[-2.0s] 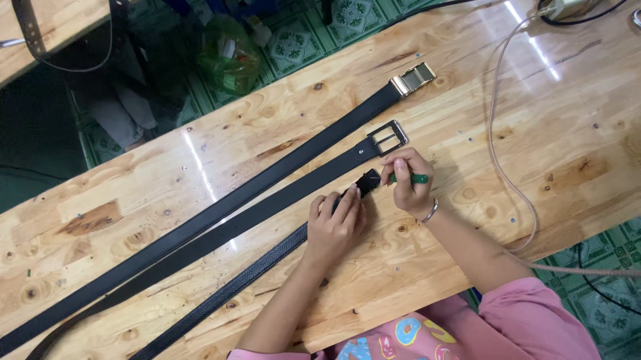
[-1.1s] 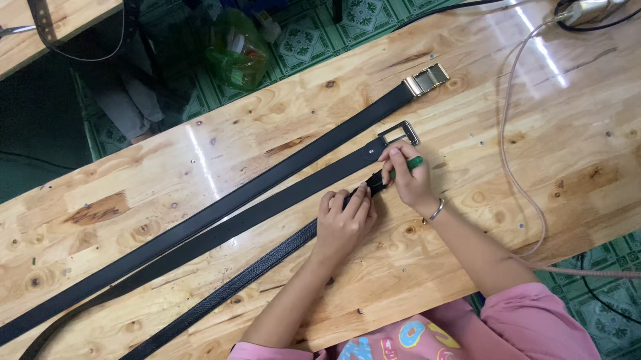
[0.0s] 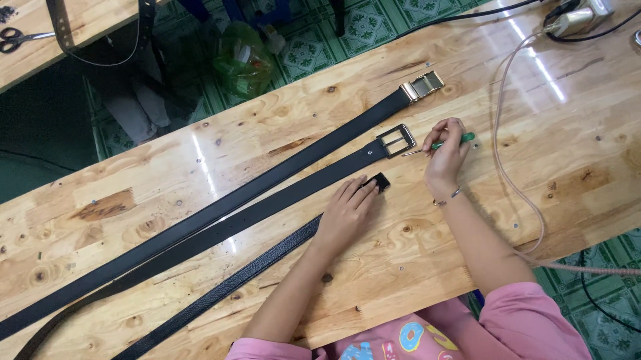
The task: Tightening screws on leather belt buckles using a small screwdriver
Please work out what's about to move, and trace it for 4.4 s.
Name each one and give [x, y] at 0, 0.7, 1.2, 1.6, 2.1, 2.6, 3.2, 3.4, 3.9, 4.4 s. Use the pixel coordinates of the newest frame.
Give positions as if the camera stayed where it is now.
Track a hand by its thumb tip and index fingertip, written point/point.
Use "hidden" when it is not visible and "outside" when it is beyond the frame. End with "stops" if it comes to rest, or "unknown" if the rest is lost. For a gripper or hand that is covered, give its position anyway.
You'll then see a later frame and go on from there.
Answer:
small green-handled screwdriver: [447, 143] [446, 142] [448, 142] [382, 179] [376, 184] [369, 189] [388, 171] [382, 165] [381, 170] [387, 187]
textured black belt with black buckle: [258, 265] [258, 265] [259, 264] [251, 271] [256, 267] [256, 266] [253, 253] stops
left hand: [369, 205]/[377, 188] [376, 202]/[376, 198] [380, 206]/[378, 205] [367, 207]/[358, 204] [365, 205]/[341, 200] [366, 207]/[340, 201] [361, 198]/[344, 169] [363, 196]/[338, 159] [354, 185]/[347, 162] [359, 188]/[347, 163]
right hand: [450, 121]/[437, 131] [449, 121]/[436, 131] [444, 123]/[433, 132] [366, 180]/[374, 197] [351, 189]/[347, 190] [347, 201]/[336, 196] [369, 161]/[351, 151] [362, 160]/[344, 146] [360, 163]/[355, 149] [359, 176]/[360, 167]

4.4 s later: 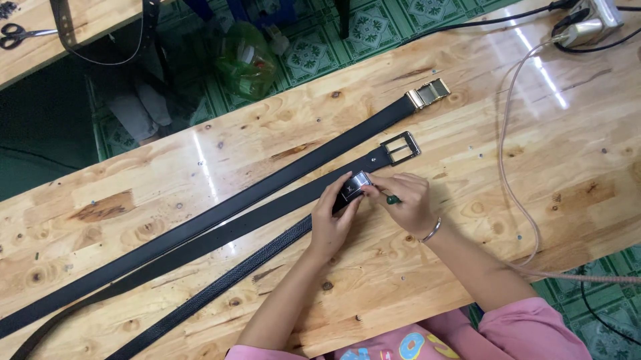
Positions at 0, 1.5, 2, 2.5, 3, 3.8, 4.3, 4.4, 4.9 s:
small green-handled screwdriver: [391, 198] [402, 171] [407, 169] [407, 168] [418, 161] [410, 165] [404, 167] [406, 162] [403, 175]
right hand: [362, 186]/[364, 177] [370, 172]/[368, 173] [378, 169]/[374, 179] [379, 167]/[374, 181] [389, 155]/[391, 154] [407, 145]/[403, 163] [389, 150]/[385, 166] [396, 146]/[386, 161] [387, 167]/[382, 179]

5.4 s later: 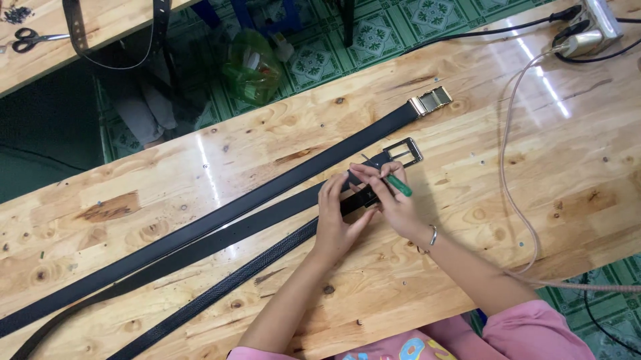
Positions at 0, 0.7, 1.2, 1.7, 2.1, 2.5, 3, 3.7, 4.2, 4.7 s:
small green-handled screwdriver: [394, 182] [390, 196] [422, 164] [446, 148] [420, 155] [408, 160] [410, 159] [406, 165] [399, 158] [396, 158]
textured black belt with black buckle: [256, 264] [255, 266] [260, 261] [263, 259] [267, 255] stops
left hand: [374, 209]/[347, 174] [367, 205]/[362, 186] [364, 201]/[356, 179] [367, 203]/[366, 180] [377, 209]/[377, 187] stops
right hand: [374, 176]/[384, 176] [365, 188]/[378, 190] [386, 160]/[412, 156] [425, 136]/[440, 138] [408, 146]/[414, 140] [395, 157]/[394, 159] [400, 154]/[396, 156] [394, 163]/[391, 144] [405, 163]/[406, 136] [402, 161]/[400, 141]

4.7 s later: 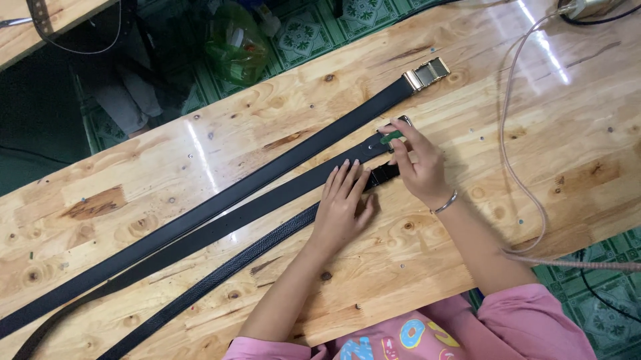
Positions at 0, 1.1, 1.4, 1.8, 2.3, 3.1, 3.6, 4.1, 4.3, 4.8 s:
right hand: [395, 142]/[394, 120] [396, 142]/[394, 127] [400, 141]/[396, 126] [399, 142]/[393, 126] [388, 150]/[381, 129] [386, 141]/[376, 126] [386, 144]/[388, 128] stops

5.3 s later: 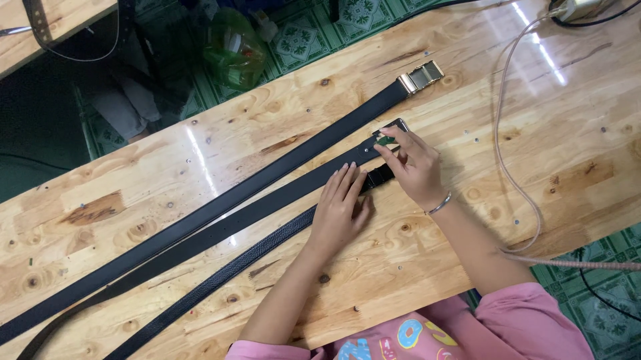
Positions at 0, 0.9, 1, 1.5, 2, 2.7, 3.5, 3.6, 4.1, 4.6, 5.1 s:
small green-handled screwdriver: [384, 141] [383, 145] [384, 145] [386, 144] [383, 144] [387, 145] [382, 143] [382, 144] [441, 111] [432, 110] [429, 108]
right hand: [381, 146]/[382, 130] [378, 148]/[384, 133] [379, 147]/[385, 132] [381, 147]/[388, 131] [380, 147]/[384, 133] [383, 149]/[391, 131] [379, 148]/[384, 132] [378, 149]/[383, 131] [432, 107]/[446, 106] [427, 115]/[431, 98] [426, 116]/[431, 100]

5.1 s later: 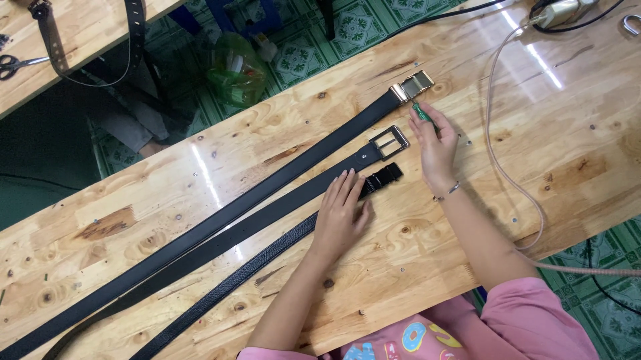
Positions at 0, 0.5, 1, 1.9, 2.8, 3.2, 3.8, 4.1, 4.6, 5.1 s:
small green-handled screwdriver: [421, 113] [425, 118] [465, 138] [471, 133] stops
black belt with gold buckle: [234, 209] [234, 209] [234, 209] [245, 200] [247, 201] [248, 201] [248, 200] [249, 200] stops
left hand: [368, 203]/[365, 177] [368, 202]/[365, 174] [405, 153]/[405, 145] [406, 110]/[399, 98] [410, 108]/[402, 107] [409, 108]/[407, 95] [401, 107]/[402, 103] [403, 111]/[404, 108] [441, 100]/[417, 71] [430, 99]/[414, 76]
right hand: [419, 121]/[422, 105] [438, 112]/[426, 112] [474, 92]/[476, 121] [470, 93]/[478, 120] stops

